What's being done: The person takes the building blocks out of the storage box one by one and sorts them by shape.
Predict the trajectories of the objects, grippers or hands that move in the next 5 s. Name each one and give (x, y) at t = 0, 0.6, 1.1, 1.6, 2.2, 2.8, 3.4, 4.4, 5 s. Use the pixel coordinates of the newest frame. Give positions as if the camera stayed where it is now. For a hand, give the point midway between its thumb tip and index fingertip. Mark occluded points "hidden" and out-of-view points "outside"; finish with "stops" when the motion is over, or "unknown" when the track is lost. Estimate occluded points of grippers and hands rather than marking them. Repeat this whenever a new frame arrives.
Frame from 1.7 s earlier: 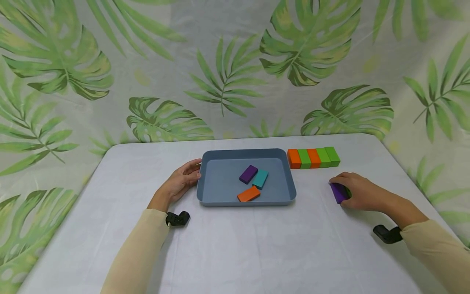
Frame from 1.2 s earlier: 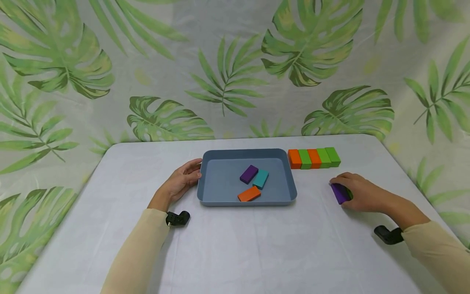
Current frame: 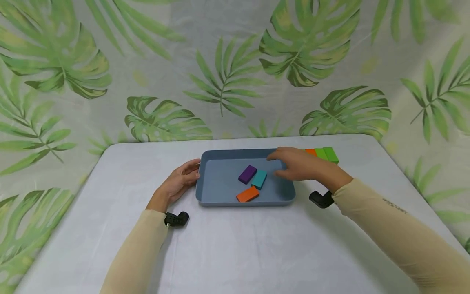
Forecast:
purple block: (248, 174) (248, 174) (244, 174) (244, 175) (244, 174) (258, 170) (283, 159) (329, 165) (324, 182)
right hand: (273, 167) (250, 164) (249, 178) (246, 178) (244, 175) (258, 170) (282, 159) (326, 166) (322, 182)

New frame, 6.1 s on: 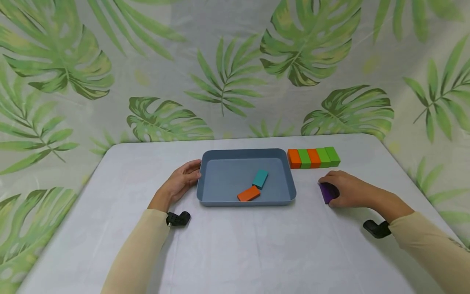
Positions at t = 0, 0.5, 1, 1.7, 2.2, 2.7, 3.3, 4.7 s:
teal block: (260, 179) (260, 179) (260, 179) (260, 179) (258, 176) (258, 179) (259, 170) (317, 176)
right hand: (324, 192) (324, 192) (296, 169) (253, 177) (259, 178) (260, 178) (258, 169) (315, 176)

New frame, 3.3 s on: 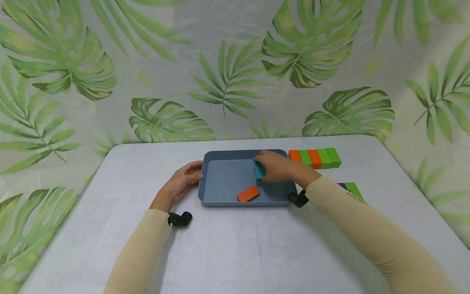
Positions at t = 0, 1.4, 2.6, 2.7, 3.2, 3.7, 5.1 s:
teal block: (260, 171) (318, 177) (317, 192) stops
right hand: (260, 170) (316, 178) (316, 191) (316, 191) (317, 193) (315, 192) (246, 195)

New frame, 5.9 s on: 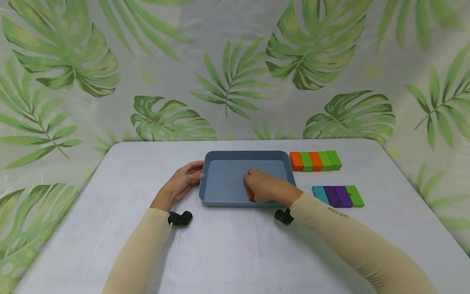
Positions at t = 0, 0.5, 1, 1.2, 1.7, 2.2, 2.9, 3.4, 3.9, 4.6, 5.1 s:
orange block: (250, 192) (252, 185) (268, 162) (270, 159) (299, 158) (313, 172) (306, 189) (305, 192) (306, 194) stops
right hand: (253, 189) (252, 185) (268, 162) (270, 158) (298, 159) (311, 172) (304, 188) (303, 192) (304, 193) stops

